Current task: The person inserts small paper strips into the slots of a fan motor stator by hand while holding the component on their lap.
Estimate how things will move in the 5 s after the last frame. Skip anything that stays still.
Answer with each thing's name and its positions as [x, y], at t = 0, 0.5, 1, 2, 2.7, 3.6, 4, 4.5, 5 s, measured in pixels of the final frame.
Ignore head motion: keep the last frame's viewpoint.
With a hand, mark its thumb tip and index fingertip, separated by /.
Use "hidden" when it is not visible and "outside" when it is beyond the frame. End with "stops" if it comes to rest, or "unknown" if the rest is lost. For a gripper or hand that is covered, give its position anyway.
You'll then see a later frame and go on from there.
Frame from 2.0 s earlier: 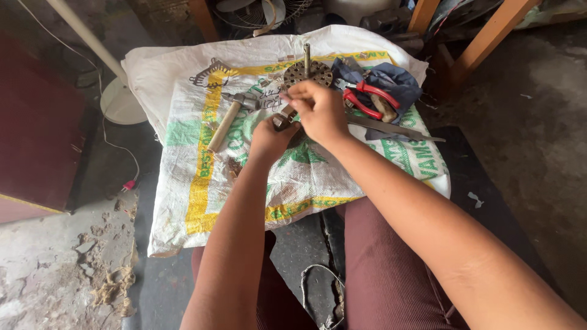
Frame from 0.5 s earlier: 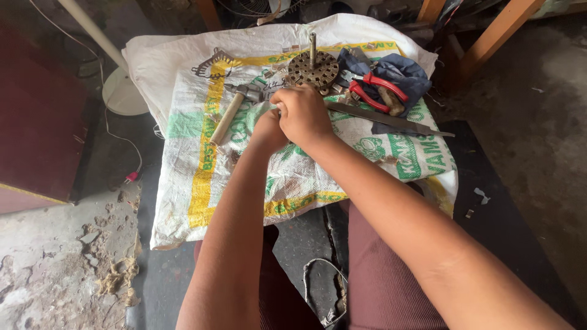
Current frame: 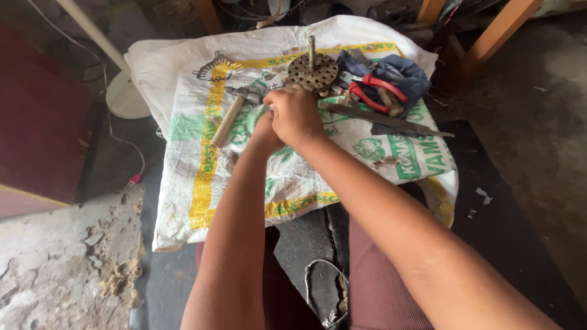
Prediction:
slotted metal stator ring: [281, 113] [280, 111] [279, 109] [299, 108] [312, 108] [300, 103] [300, 104] [301, 105] [295, 107]
narrow brown paper strip: [267, 106] [266, 106] [270, 104] [329, 107] [330, 109] [329, 105] [328, 105] [324, 86] [299, 91]
left hand: [294, 127]/[288, 121] [292, 129]/[285, 116] [289, 128]/[286, 122] [303, 125]/[291, 118] [301, 95]/[301, 87] [291, 114]/[282, 100] stops
right hand: [273, 103]/[266, 102] [277, 104]/[268, 103] [274, 101]/[267, 101] [341, 111]/[332, 106] [337, 111]/[337, 107] [339, 109]/[338, 105] [338, 113]/[337, 109] [332, 86]/[329, 83] [310, 87]/[304, 88]

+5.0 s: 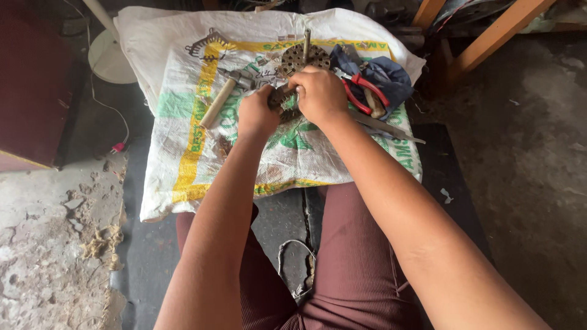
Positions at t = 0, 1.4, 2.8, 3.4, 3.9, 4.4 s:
slotted metal stator ring: [285, 102] [293, 99] hidden [295, 92] [295, 88] [292, 87]
narrow brown paper strip: [290, 89] [295, 87] hidden [293, 107] [282, 96] [275, 96]
left hand: [280, 110]/[275, 95] [301, 106]/[294, 99] [295, 104]/[288, 103] [293, 102]/[288, 99] stops
right hand: [301, 86]/[294, 87] [301, 82]/[301, 83] [275, 94]/[273, 97] [305, 125]/[281, 95] [298, 111]/[274, 88] [288, 104]/[268, 81]

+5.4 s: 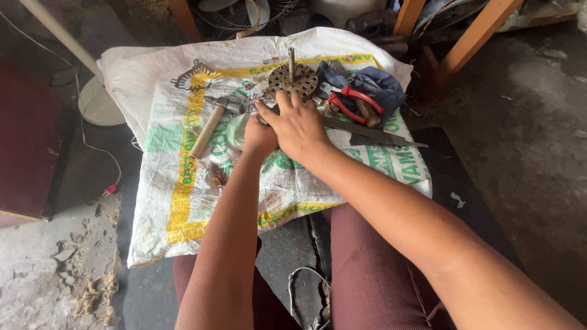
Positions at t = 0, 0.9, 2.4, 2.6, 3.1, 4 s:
slotted metal stator ring: [271, 114] [284, 108] [276, 109] stops
narrow brown paper strip: [261, 119] [274, 120] [265, 115] [261, 114] [261, 113] [260, 110]
left hand: [280, 120]/[264, 114] [285, 118]/[279, 114] [279, 121]/[276, 119] stops
right hand: [283, 120]/[258, 102] [285, 130]/[275, 112] [275, 130]/[270, 125] [271, 121]/[267, 119] [269, 119]/[265, 119] [267, 115]/[262, 111]

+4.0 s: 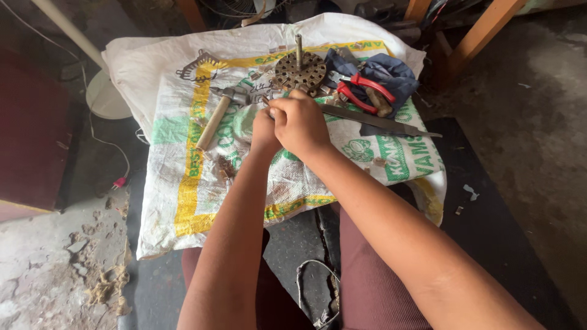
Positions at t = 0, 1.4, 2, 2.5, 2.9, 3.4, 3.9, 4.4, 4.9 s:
slotted metal stator ring: [280, 104] [288, 112] [291, 116] [297, 122] [295, 119] [297, 118] [296, 119] [297, 118] [301, 118]
narrow brown paper strip: [267, 103] [302, 101] [301, 78] [296, 85] [301, 95] stops
left hand: [285, 113]/[283, 113] [289, 124]/[286, 115] [299, 121]/[291, 107] [310, 116]/[287, 109] [300, 111]/[289, 108] [295, 113]/[291, 106] [295, 114]/[291, 106] [291, 112]/[290, 107] [296, 112]/[296, 108]
right hand: [273, 108]/[269, 103] [313, 107]/[312, 104] [309, 86]/[309, 79] [303, 87]/[304, 82] [310, 100]/[307, 97] [311, 100]/[309, 98] [312, 102]/[310, 94] [312, 100]/[308, 96] [312, 97]/[309, 94]

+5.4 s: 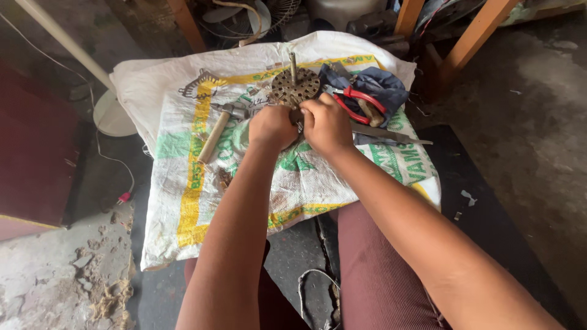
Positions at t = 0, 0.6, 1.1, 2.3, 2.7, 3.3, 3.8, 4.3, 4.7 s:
slotted metal stator ring: [297, 127] [298, 124] [291, 127] [295, 122] [293, 122] [291, 121] [278, 131] stops
narrow brown paper strip: [295, 103] [294, 100] [294, 107] [324, 108] [287, 101] [306, 113] [274, 112] [273, 112] [278, 115]
left hand: [296, 119]/[293, 119] [301, 130]/[293, 125] [289, 122]/[286, 119] [290, 127]/[287, 118] [293, 124]/[292, 116] [290, 127]/[282, 119] [285, 125]/[276, 122] [285, 128]/[278, 121] [286, 130]/[280, 124]
right hand: [305, 110]/[303, 107] [305, 102]/[302, 100] [304, 111]/[302, 108] [330, 107]/[330, 106] [298, 101]/[300, 101] [318, 119]/[318, 116] [286, 115]/[283, 111] [282, 113]/[277, 110] [283, 111]/[280, 111]

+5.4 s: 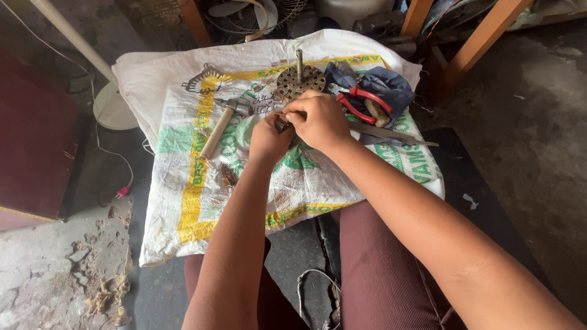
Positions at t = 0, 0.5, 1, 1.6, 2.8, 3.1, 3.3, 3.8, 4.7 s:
narrow brown paper strip: [279, 114] [291, 113] [284, 108] [291, 121] hidden hidden [290, 116] [288, 111] [292, 118]
right hand: [288, 113]/[286, 110] [300, 113]/[297, 110] [288, 112]/[291, 108] [297, 116]/[299, 115] [278, 102]/[279, 105] [283, 106]/[284, 109] [299, 116]/[300, 116] [299, 105]/[299, 100] [301, 107]/[294, 109]

